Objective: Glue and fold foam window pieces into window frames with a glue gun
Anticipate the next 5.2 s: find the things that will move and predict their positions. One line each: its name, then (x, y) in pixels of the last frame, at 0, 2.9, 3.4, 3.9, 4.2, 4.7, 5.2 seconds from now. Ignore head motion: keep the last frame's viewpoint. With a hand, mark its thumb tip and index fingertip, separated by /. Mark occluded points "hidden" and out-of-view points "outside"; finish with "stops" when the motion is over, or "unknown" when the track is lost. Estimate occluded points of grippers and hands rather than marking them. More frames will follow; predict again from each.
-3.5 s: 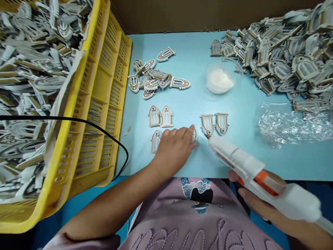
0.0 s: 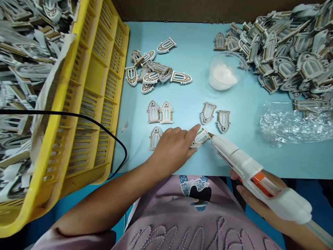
white glue gun with orange trigger: (258, 179) (241, 179) (234, 183) (317, 157) (314, 159) (292, 158) (242, 174)
arched white and gold foam window: (201, 138) (198, 144) (199, 143) (197, 130) (203, 118) stops
arched white and gold foam window: (166, 112) (166, 112) (166, 112) (166, 112) (174, 114) (184, 116) (193, 136)
left hand: (194, 150)/(198, 127) (198, 157)/(196, 133) (198, 157)/(195, 133) (197, 142)/(194, 121) (199, 122)/(193, 96) (185, 119)/(188, 110) (191, 152)/(191, 124)
right hand: (239, 181)/(234, 174) (232, 183)/(229, 180) (230, 186)/(230, 184) (288, 174)/(294, 172) (281, 175)/(287, 169) (260, 174)/(262, 168) (230, 181)/(226, 172)

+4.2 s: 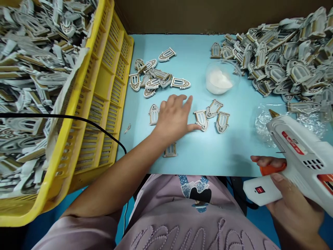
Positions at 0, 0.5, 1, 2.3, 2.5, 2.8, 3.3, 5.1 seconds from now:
white glue gun with orange trigger: (301, 154) (282, 155) (238, 172) (228, 167) (230, 168) (231, 170) (216, 175) hidden
arched white and gold foam window: (173, 116) (183, 118) (192, 136) (188, 134) (188, 134) (188, 134) (189, 134) (194, 140)
left hand: (197, 124)/(191, 100) (184, 121)/(187, 112) (191, 152)/(190, 125) (191, 147)/(189, 125) (191, 147)/(189, 126) (191, 147)/(189, 125) (190, 145)/(189, 125) (192, 153)/(195, 131)
right hand: (273, 171)/(278, 165) (255, 171)/(256, 165) (227, 179)/(224, 170) (218, 165)/(222, 167) unknown

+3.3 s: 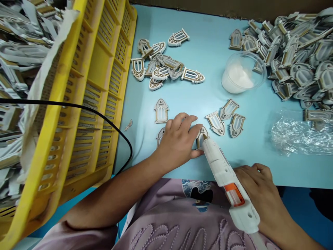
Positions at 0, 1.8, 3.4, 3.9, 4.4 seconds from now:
white glue gun with orange trigger: (231, 186) hidden (248, 186) (234, 189) hidden
arched white and gold foam window: (202, 138) (205, 145) (204, 147) (204, 145) (206, 143)
left hand: (200, 149)/(201, 127) (202, 157)/(206, 134) (203, 160)/(203, 134) (204, 159)/(202, 135) (203, 156)/(202, 132)

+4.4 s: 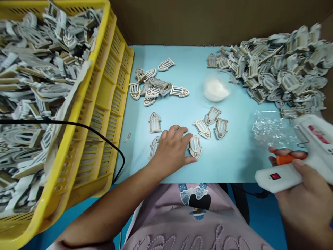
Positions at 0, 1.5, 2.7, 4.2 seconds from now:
white glue gun with orange trigger: hidden (267, 166) (285, 169) (283, 169)
arched white and gold foam window: (195, 147) (200, 125) stops
left hand: (194, 160)/(191, 137) (189, 151)/(190, 138) (284, 71)/(275, 77) (289, 84)/(277, 83)

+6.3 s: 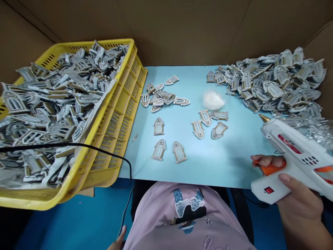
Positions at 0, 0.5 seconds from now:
white glue gun with orange trigger: (298, 154) (227, 175)
right hand: (284, 174)/(279, 166) (214, 188)/(211, 178)

